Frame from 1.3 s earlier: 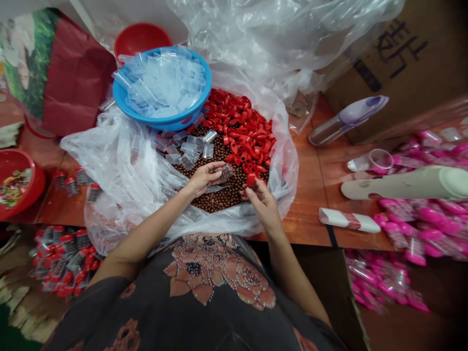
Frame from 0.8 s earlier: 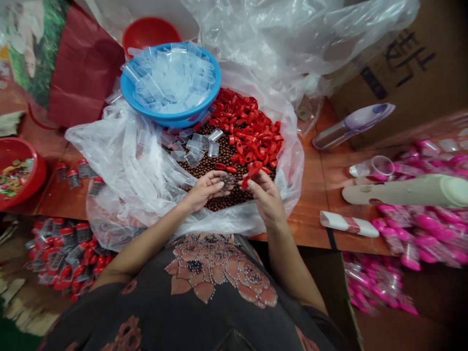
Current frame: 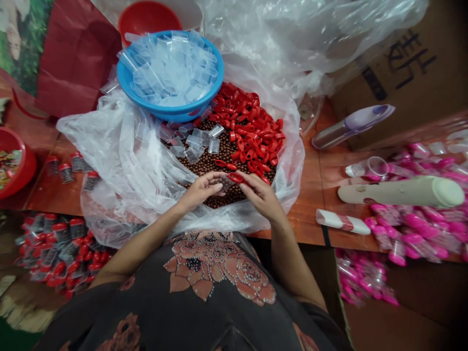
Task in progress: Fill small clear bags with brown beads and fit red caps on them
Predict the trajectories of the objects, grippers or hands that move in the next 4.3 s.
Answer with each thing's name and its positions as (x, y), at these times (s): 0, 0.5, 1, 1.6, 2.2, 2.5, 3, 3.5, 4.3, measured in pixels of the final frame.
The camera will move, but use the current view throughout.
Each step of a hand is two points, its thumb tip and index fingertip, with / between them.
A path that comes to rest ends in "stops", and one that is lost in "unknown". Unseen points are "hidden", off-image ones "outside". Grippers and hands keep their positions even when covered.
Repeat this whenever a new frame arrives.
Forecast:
small clear plastic container: (226, 183) (227, 188) (224, 197) (219, 199) (216, 200) (218, 201) (209, 204) (160, 189) (77, 164)
red plastic cap: (235, 178) (231, 180) (229, 187) (225, 188) (220, 186) (223, 187) (212, 192) hidden hidden
left hand: (223, 187)/(227, 176) (225, 189)/(230, 177) (229, 191)/(233, 179) (218, 177)/(225, 174) (210, 171)/(222, 197) (214, 169)/(223, 200) (213, 182)/(222, 181) (55, 155)/(58, 157) (205, 166)/(204, 164)
right hand: (242, 186)/(236, 170) (239, 193)/(232, 181) (237, 188)/(243, 179) (214, 207)/(221, 178) (211, 203)/(216, 182) (214, 204)/(220, 183) (200, 211)/(207, 189) (228, 170)/(223, 162) (250, 182)/(255, 172)

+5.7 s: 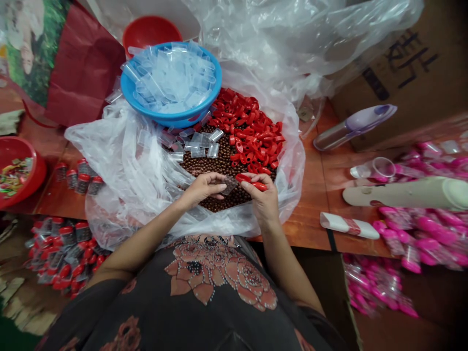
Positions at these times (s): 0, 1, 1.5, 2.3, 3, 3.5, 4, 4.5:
small clear plastic container: (229, 184) (227, 198) (223, 194) (224, 195) (224, 198) (219, 202) (202, 198) hidden
red plastic cap: (243, 178) (232, 189) (228, 183) (228, 185) (229, 186) (220, 190) (200, 186) hidden
left hand: (228, 187)/(228, 182) (232, 190)/(239, 183) (227, 185)/(230, 179) (227, 192)/(228, 174) (225, 192)/(227, 174) (220, 178)/(229, 189) (194, 177)/(205, 174) (90, 169)/(88, 163)
right hand: (243, 183)/(249, 180) (238, 200)/(244, 189) (245, 184)/(247, 178) (222, 203)/(225, 179) (220, 206)/(228, 182) (212, 209)/(218, 182) (204, 212)/(206, 182) (203, 213)/(196, 197)

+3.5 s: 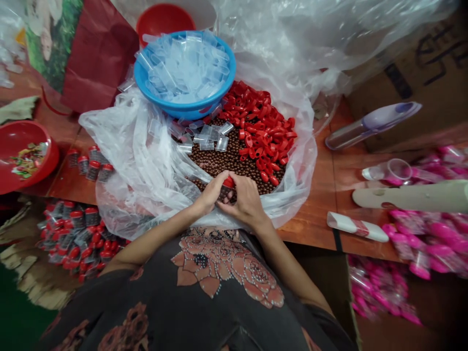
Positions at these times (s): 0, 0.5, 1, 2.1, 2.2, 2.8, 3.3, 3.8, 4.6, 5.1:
small clear plastic container: (227, 194) (210, 189) hidden hidden hidden hidden hidden hidden hidden hidden
red plastic cap: (229, 182) (208, 177) hidden hidden hidden hidden hidden hidden hidden hidden
small clear plastic container: hidden hidden hidden hidden hidden hidden hidden hidden (222, 166) (233, 159)
red plastic cap: hidden hidden hidden hidden hidden hidden hidden hidden (250, 155) (269, 147)
left hand: (229, 170)/(238, 181) (203, 167)/(214, 165) (101, 156)/(99, 150) (69, 229)/(48, 234) (65, 209)/(47, 207) (110, 167)/(100, 161) (69, 200)/(61, 186) (207, 149)/(214, 148) (225, 168)/(227, 166) (238, 165)/(240, 158)
right hand: (219, 200)/(227, 173) (211, 203)/(215, 173) (210, 204)/(204, 188) (215, 204)/(209, 197) (214, 203)/(208, 194) (209, 199)/(203, 186) (218, 183)/(212, 179) (250, 166)/(246, 164) (246, 158)/(252, 155) (264, 148)/(267, 139)

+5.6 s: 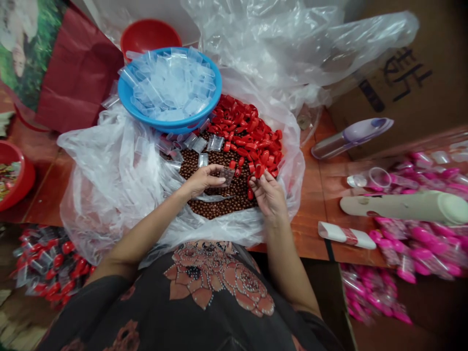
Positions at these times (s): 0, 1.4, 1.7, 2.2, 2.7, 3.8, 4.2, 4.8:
small clear plastic container: (225, 175) (221, 191) (223, 194) (211, 204) (213, 205) (119, 188) (86, 182) (86, 182)
red plastic cap: (259, 172) (225, 181) (224, 182) (213, 192) (212, 193) hidden hidden hidden
red plastic cap: hidden hidden hidden hidden hidden (226, 171) (230, 173) (237, 192)
left hand: (228, 180)/(227, 172) (223, 194)/(225, 183) (220, 191)/(222, 184) (213, 186)/(225, 190) (211, 182)/(216, 193) (82, 149)/(86, 145) (191, 158)/(205, 157) (206, 172)/(208, 168)
right hand: (259, 175)/(262, 169) (232, 186)/(227, 177) (213, 203)/(221, 178) (209, 211)/(220, 185) (206, 211)/(209, 185) (225, 171)/(227, 160) (226, 175)/(227, 163) (244, 188)/(242, 179)

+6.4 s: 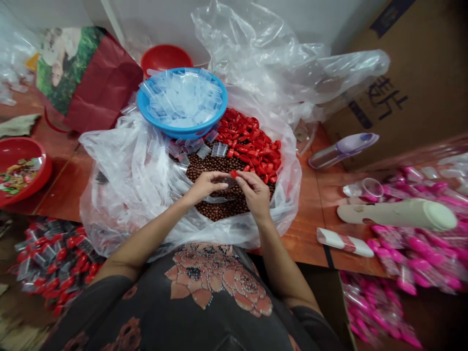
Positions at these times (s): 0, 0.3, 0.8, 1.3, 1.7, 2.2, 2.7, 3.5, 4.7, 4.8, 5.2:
small clear plastic container: (227, 181) (228, 186) (231, 189) (228, 189) (230, 188) (226, 195) (221, 203) (221, 199) (94, 175) (100, 182) (100, 182)
red plastic cap: (234, 175) (233, 178) (237, 176) (232, 183) (231, 182) (228, 188) (226, 192) (225, 189) (93, 168) hidden hidden
left hand: (229, 186)/(232, 176) (226, 188)/(230, 179) (227, 193)/(230, 182) (228, 193)/(230, 182) (230, 192)/(231, 183) (223, 176)/(234, 191) (225, 185)/(234, 189) (218, 174)/(234, 186) (76, 160)/(93, 164) (80, 153)/(96, 152) (207, 156)/(207, 153)
right hand: (239, 178)/(236, 172) (238, 184)/(233, 179) (241, 185)/(236, 179) (238, 192)/(237, 176) (231, 194)/(242, 174) (221, 203)/(235, 176) (232, 199)/(230, 190) (227, 198)/(230, 186) (235, 180)/(233, 174) (235, 180)/(232, 175) (241, 186)/(241, 180)

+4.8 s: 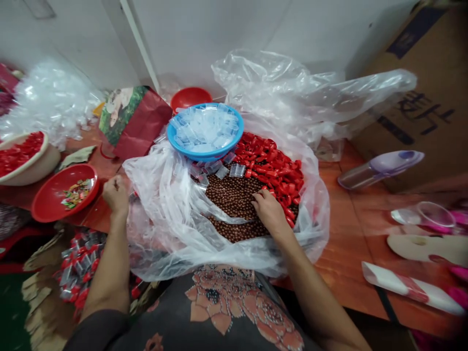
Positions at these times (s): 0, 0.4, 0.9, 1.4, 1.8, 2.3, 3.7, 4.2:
small clear plastic container: hidden hidden (228, 177) (227, 188) (239, 203) (255, 200) (249, 209) (249, 212)
red plastic cap: hidden (265, 204) (271, 209) (276, 211) (272, 212) (271, 223) (256, 200) (260, 197)
left hand: (124, 174)/(135, 173) (226, 175)/(226, 172) (226, 186)/(224, 179) (227, 192)/(227, 190) (241, 205)/(240, 205) (254, 206)/(254, 204) (244, 215)/(247, 206) (244, 215)/(246, 208)
right hand: (254, 199)/(251, 194) (261, 206)/(261, 200) (264, 218)/(272, 205) (267, 219)/(276, 203) (266, 218)/(272, 205) (275, 220)/(282, 216) (259, 204)/(257, 191) (262, 204)/(260, 193)

